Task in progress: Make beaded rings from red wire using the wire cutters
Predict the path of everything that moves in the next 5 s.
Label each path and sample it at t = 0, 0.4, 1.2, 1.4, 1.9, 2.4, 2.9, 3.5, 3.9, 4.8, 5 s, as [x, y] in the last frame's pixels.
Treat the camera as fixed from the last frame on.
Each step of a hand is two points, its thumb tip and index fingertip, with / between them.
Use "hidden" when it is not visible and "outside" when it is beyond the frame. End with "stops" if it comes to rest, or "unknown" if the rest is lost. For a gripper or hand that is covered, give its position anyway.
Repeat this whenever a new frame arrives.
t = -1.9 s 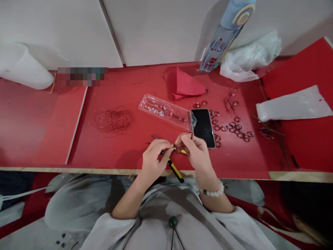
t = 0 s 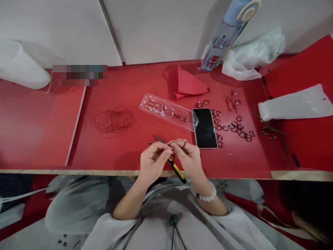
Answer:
red wire ring with bead and loose wire tail: [172, 151] [169, 149] [167, 150] [167, 149] [169, 152] [171, 154] [176, 164] [169, 163] [166, 167] [170, 159] [173, 159]
left hand: [174, 150]/[170, 153] [167, 148]/[168, 150] [164, 145]/[165, 147] [165, 148]/[166, 150] [167, 154]/[169, 154] [169, 158]/[173, 157] [173, 165]/[176, 166] [166, 164]/[168, 164] [166, 164]/[165, 162] [170, 161]/[167, 160] [174, 161]/[170, 161]
right hand: [169, 144]/[167, 150] [172, 151]/[172, 143] [168, 156]/[167, 151] [169, 154]/[164, 150] [175, 157]/[164, 152] [178, 161]/[168, 153] [184, 170]/[173, 166] [177, 169]/[167, 168] [177, 167]/[167, 176] [172, 160]/[167, 161] [177, 158]/[170, 160]

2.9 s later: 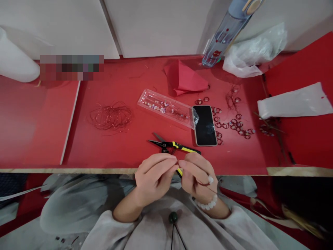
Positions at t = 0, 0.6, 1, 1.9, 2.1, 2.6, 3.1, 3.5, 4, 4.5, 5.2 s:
red wire ring with bead and loose wire tail: [177, 162] [170, 161] [167, 165] [171, 157] [174, 157] [169, 158] [176, 160] [178, 162] [177, 158] [181, 159] [173, 150]
left hand: [175, 164]/[178, 164] [168, 162]/[169, 162] [167, 162]/[166, 160] [172, 159]/[169, 158] [176, 160]/[171, 160] [170, 159]/[167, 161] [177, 161]/[176, 165] [180, 164]/[178, 167] [180, 157]/[175, 162] [183, 161]/[175, 172] [172, 152]/[174, 163]
right hand: [186, 168]/[175, 164] [178, 167]/[168, 166] [179, 165]/[168, 174] [174, 158]/[169, 159] [179, 156]/[172, 158] [175, 155]/[170, 161] [180, 149]/[177, 155] [177, 146]/[176, 152] [183, 162]/[178, 163] [183, 152]/[178, 154] [179, 156]/[178, 160]

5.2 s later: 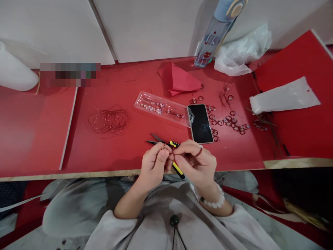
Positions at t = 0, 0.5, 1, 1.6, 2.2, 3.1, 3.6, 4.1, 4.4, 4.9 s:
red wire ring with bead and loose wire tail: [169, 149] [169, 150] [172, 149] [174, 155] [175, 160] [173, 167] [168, 154] [174, 158] [174, 155] [177, 155]
left hand: [167, 150]/[171, 161] [168, 148]/[168, 161] [172, 144]/[168, 160] [172, 156]/[172, 162] [177, 159]/[172, 176] [171, 166]/[177, 173] [169, 148]/[166, 163] [173, 155]/[171, 169] [174, 154]/[174, 169] [178, 157]/[174, 172]
right hand: [175, 153]/[174, 157] [176, 157]/[168, 159] [178, 151]/[174, 155] [179, 154]/[176, 159] [179, 155]/[175, 159] [176, 157]/[174, 158] [179, 138]/[180, 142] [173, 140]/[175, 146] [169, 144]/[175, 151] [169, 132]/[181, 144]

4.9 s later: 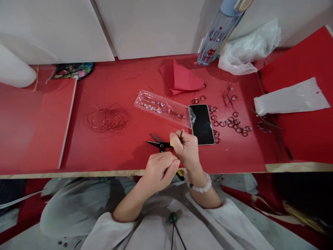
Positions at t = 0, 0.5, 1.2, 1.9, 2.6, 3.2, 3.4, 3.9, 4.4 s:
red wire ring with bead and loose wire tail: [177, 158] [157, 147] [166, 156] [167, 155] [166, 153] [163, 141] [163, 140] [171, 153] [171, 153]
left hand: [178, 160]/[173, 175] [155, 146]/[156, 164] [166, 154]/[165, 172] [166, 152]/[167, 169] [165, 151]/[166, 164] [164, 139]/[164, 154] [164, 139]/[165, 146] [176, 162]/[169, 157] [173, 156]/[171, 152]
right hand: [169, 133]/[181, 146] [178, 150]/[180, 154] [174, 145]/[182, 158] [172, 142]/[178, 157] [169, 153]/[171, 146] [178, 183]/[171, 191] [194, 164]/[195, 166] [175, 157]/[171, 152] [180, 157]/[168, 154]

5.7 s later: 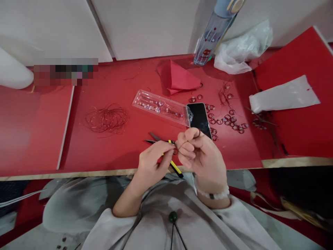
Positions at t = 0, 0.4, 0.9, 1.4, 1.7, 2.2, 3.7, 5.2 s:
red wire ring with bead and loose wire tail: [175, 147] [165, 147] [171, 149] [179, 157] [182, 177] [171, 214] outside outside
left hand: [170, 149]/[178, 153] [166, 146]/[167, 149] [172, 151]/[174, 156] [173, 162]/[180, 162] [176, 176]/[183, 180] [165, 230]/[168, 222] outside outside
right hand: [184, 143]/[186, 143] [187, 151]/[179, 148] [178, 155]/[169, 154] [182, 157]/[183, 165] [180, 174]/[185, 180] [173, 208]/[175, 210] outside outside

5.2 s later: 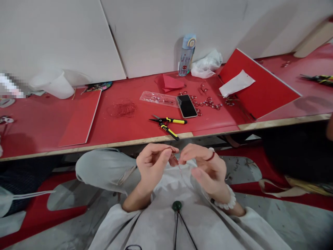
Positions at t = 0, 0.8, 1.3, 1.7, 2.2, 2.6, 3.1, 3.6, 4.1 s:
left hand: [169, 150]/[168, 152] [170, 156]/[175, 153] [164, 154]/[170, 154] [167, 150]/[173, 151] [174, 155]/[179, 157] [172, 155]/[172, 156] [169, 156]/[171, 158] stops
right hand: [187, 168]/[181, 163] [184, 163]/[171, 154] [184, 161]/[166, 159] [201, 149]/[195, 167] [190, 128]/[188, 140] [185, 146]/[180, 136] [185, 160]/[185, 152] [187, 142]/[182, 146] [187, 145]/[182, 152]

